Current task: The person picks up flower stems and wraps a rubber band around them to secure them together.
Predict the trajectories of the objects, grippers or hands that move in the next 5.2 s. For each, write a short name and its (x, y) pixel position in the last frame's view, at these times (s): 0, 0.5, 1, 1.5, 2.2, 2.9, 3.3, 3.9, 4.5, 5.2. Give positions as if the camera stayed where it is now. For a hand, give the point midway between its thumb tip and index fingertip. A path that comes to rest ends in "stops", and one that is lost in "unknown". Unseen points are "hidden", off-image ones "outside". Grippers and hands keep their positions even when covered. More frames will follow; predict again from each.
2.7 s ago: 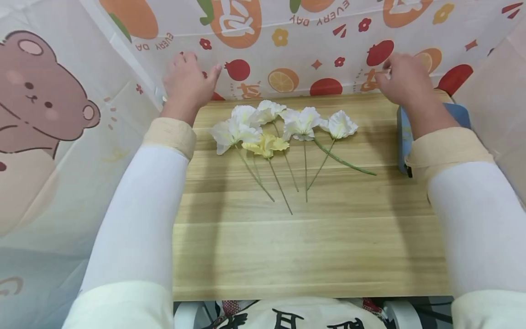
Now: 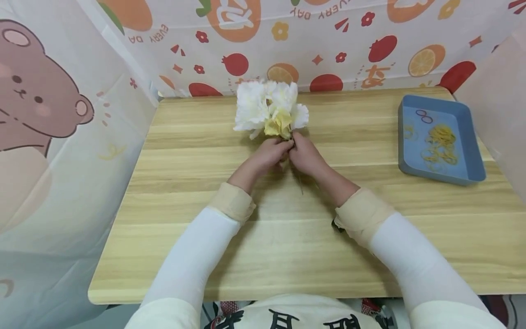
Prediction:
bunch of white and yellow artificial flowers: (277, 121) (268, 90) (230, 93) (237, 95) (241, 100) (246, 87) (246, 85) (251, 100) (248, 109) (273, 107)
left hand: (281, 141) (294, 117) (238, 102) (252, 113) (265, 118) (267, 102) (260, 106) (261, 104) (262, 117) (280, 115)
right hand: (273, 141) (272, 131) (272, 142) (283, 140) (294, 139) (279, 147) (273, 153) (277, 163) (284, 169) (298, 165)

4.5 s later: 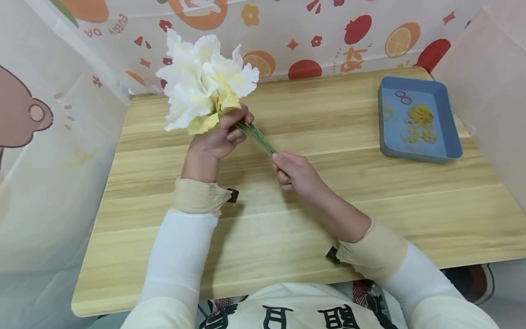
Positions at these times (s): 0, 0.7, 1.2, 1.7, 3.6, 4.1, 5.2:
bunch of white and yellow artificial flowers: (219, 102) (246, 99) (248, 99) (257, 96) (242, 95) (235, 95) (238, 91)
left hand: (233, 110) (253, 107) (255, 114) (260, 112) (242, 110) (237, 109) (240, 105)
right hand: (261, 163) (276, 158) (284, 157) (277, 162) unknown

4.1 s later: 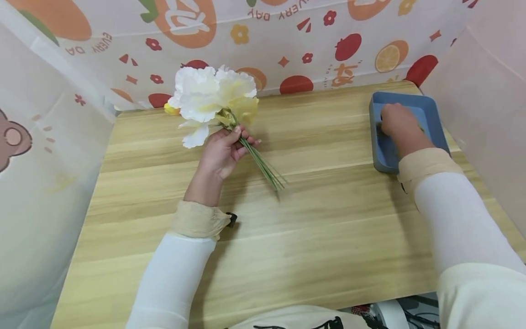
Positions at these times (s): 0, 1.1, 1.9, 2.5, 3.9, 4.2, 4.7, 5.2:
bunch of white and yellow artificial flowers: (225, 113) (228, 110) (232, 109) (235, 111) (237, 114) (237, 112) (231, 101) (245, 101)
yellow rubber band: hidden hidden (400, 133) (297, 184) (286, 160) (284, 162) (266, 170) (298, 143)
left hand: (228, 128) (231, 124) (234, 124) (236, 125) (239, 125) (236, 118) (240, 116) (247, 118)
right hand: (375, 121) (382, 132) (381, 124) (292, 183) (277, 155) (270, 161) (253, 183) (315, 119)

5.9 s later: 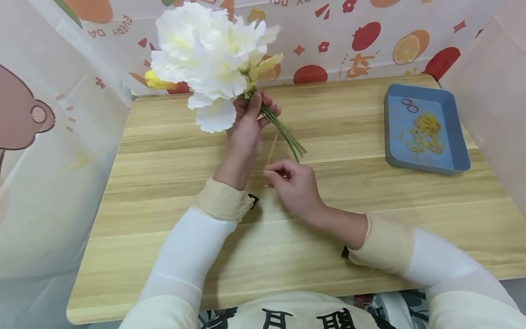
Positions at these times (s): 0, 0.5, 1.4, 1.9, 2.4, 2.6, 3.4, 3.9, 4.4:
bunch of white and yellow artificial flowers: (238, 82) (246, 81) (229, 92) (244, 83) (261, 90) (263, 88) (240, 92) (265, 93) (233, 94)
yellow rubber band: (272, 150) (298, 134) (277, 152) (296, 138) (298, 146) (296, 149) (303, 151) (298, 143) (298, 144)
left hand: (247, 92) (255, 106) (243, 94) (250, 98) (261, 105) (260, 103) (241, 94) (264, 106) (239, 94)
right hand: (254, 170) (310, 125) (264, 164) (296, 133) (314, 146) (310, 158) (304, 163) (291, 128) (277, 153)

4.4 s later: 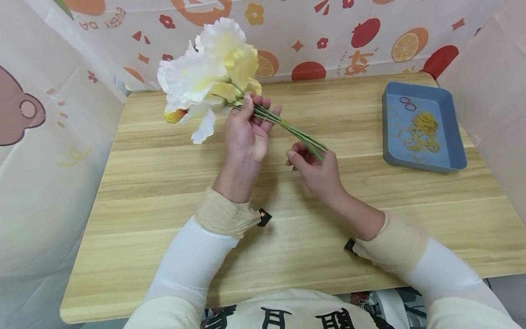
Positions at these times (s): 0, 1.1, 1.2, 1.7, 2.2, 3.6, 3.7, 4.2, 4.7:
bunch of white and yellow artificial flowers: (230, 91) (238, 67) (242, 67) (259, 78) (262, 82) (269, 90) (270, 92) (274, 109) (271, 126)
yellow rubber band: (296, 143) (288, 146) (288, 147) (288, 166) (285, 162) (283, 155) (282, 156) (277, 166) (275, 176)
left hand: (236, 91) (248, 89) (249, 90) (260, 100) (262, 103) (270, 112) (271, 114) (265, 134) (256, 153)
right hand: (275, 152) (287, 142) (289, 147) (286, 178) (284, 168) (267, 155) (265, 156) (261, 168) (260, 179)

